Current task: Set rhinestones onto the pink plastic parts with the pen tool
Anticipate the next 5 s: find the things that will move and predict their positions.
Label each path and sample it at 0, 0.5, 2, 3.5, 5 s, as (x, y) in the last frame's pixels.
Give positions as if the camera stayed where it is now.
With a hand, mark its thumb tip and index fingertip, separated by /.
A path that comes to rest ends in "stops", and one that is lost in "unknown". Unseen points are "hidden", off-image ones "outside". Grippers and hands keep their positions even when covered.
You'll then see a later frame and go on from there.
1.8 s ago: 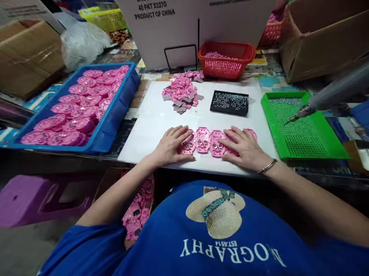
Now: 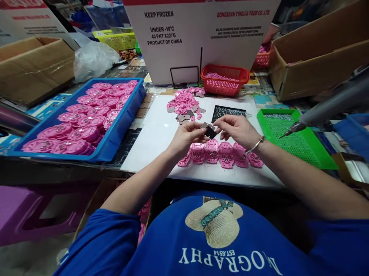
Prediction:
small black rectangular plate: (210, 132) (236, 148) (254, 154) hidden (257, 156)
small gray rectangular plate: hidden (217, 143) (234, 146) (241, 156) (240, 158)
small gray rectangular plate: hidden hidden hidden (193, 114) (214, 117)
left hand: (211, 129)/(205, 128) (221, 141)/(209, 143) (236, 145)/(233, 140) (192, 113)/(193, 114) (185, 124)/(183, 122)
right hand: (211, 125)/(214, 129) (247, 153)/(240, 155) (261, 157)/(257, 157) (245, 158)/(241, 156) (214, 125)/(209, 118)

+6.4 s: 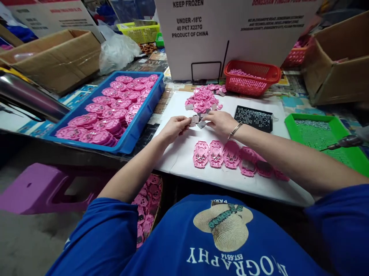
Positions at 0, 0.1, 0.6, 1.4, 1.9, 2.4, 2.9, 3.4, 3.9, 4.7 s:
small dark gray rectangular plate: (202, 123) (200, 125) (211, 122) (222, 143) (230, 158) stops
small gray rectangular plate: (193, 121) (191, 122) (191, 130) (212, 149) (214, 153) (215, 156) stops
small gray rectangular plate: hidden hidden hidden hidden hidden hidden (196, 118) (199, 150) (204, 159) (203, 159)
left hand: (195, 118)/(189, 125) (194, 121)/(187, 126) (194, 130)/(190, 132) (215, 153)/(215, 149) (219, 160)/(220, 159) (199, 125)/(199, 124) (195, 121)/(195, 124) (196, 148)/(198, 148) (195, 165)/(201, 160) (201, 161)/(203, 156)
right hand: (207, 124)/(202, 122) (204, 125)/(200, 123) (213, 121)/(212, 125) (240, 157)/(238, 161) (233, 162)/(236, 164) (219, 126)/(217, 127) (205, 112)/(206, 115) (224, 147)/(222, 147) (238, 153)/(233, 152) (207, 134)/(207, 134)

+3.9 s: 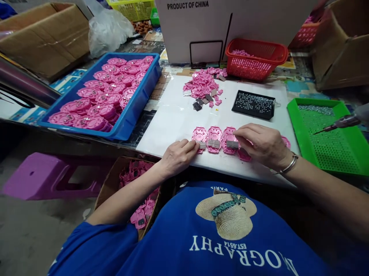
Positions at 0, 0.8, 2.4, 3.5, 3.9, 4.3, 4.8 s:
gray electric screwdriver pen tool: (355, 119) (355, 119) (355, 119) outside outside outside outside
small black rectangular plate: (282, 151) (282, 151) (282, 151) (298, 156) stops
small gray rectangular plate: hidden (204, 119) (173, 131) stops
pink oval plastic shell: (285, 143) (285, 143) (285, 143) (311, 149) (310, 150) (309, 150) (307, 150)
left hand: (193, 150)/(199, 146) (198, 147)/(201, 142) (246, 154)/(253, 149) (291, 160)/(293, 161) (291, 161)/(293, 160) (293, 160)/(291, 160) (289, 161)/(288, 160)
right hand: (237, 138)/(232, 137) (205, 119)/(205, 119) unknown

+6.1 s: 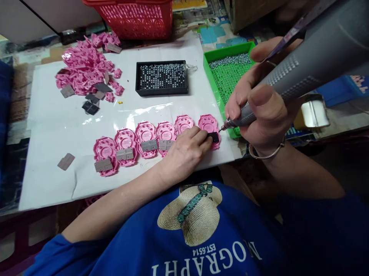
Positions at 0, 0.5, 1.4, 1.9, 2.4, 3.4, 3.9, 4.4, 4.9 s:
gray electric screwdriver pen tool: (306, 65) (300, 70) hidden hidden outside hidden hidden hidden hidden
small black rectangular plate: (213, 137) (213, 137) (214, 138) (223, 137) (223, 136) (219, 140) stops
pink oval plastic shell: (210, 130) (210, 131) (212, 130) (220, 130) (221, 130) (216, 133) stops
left hand: (207, 145)/(209, 142) (208, 145)/(209, 142) (207, 145)/(209, 143) (212, 144)/(217, 140) (212, 144)/(219, 139) (205, 140)/(217, 127) (205, 138)/(221, 114) (205, 139)/(220, 115) (205, 138)/(218, 118)
right hand: (247, 92)/(261, 55) (239, 91)/(237, 93) (255, 94)/(275, 46) (357, 31)/outside (333, 40)/(353, 26) unknown

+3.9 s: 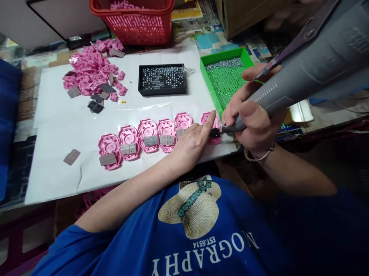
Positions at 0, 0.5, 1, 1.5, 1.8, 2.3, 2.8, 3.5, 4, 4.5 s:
gray electric screwdriver pen tool: (303, 73) (303, 73) (367, 17) outside outside outside outside (308, 66) (305, 70) (319, 60)
left hand: (203, 133)/(216, 110) (203, 134)/(216, 111) (203, 133)/(214, 114) (208, 137)/(213, 137) (208, 137)/(211, 139) (208, 138)/(211, 140) (206, 136)/(217, 116) (207, 137)/(215, 114) (209, 136)/(215, 114) (205, 137)/(213, 111)
right hand: (237, 108)/(245, 72) (235, 112)/(245, 80) unknown

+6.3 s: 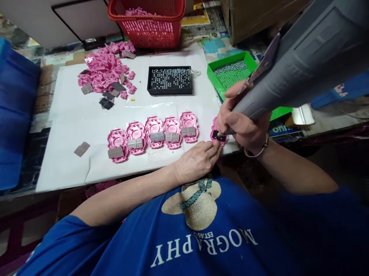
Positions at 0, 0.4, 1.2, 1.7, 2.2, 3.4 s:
gray electric screwdriver pen tool: (297, 73) outside outside outside (350, 20) (272, 72)
left hand: (215, 156)/(222, 146) (215, 155)/(221, 148) (213, 146)/(219, 139) (212, 147)/(218, 140) (212, 149)/(220, 141) (216, 149)/(218, 142)
right hand: (222, 120)/(221, 97) (321, 25)/outside (298, 41)/(304, 35) (289, 45)/(300, 39) (318, 15)/outside (210, 112)/(213, 99)

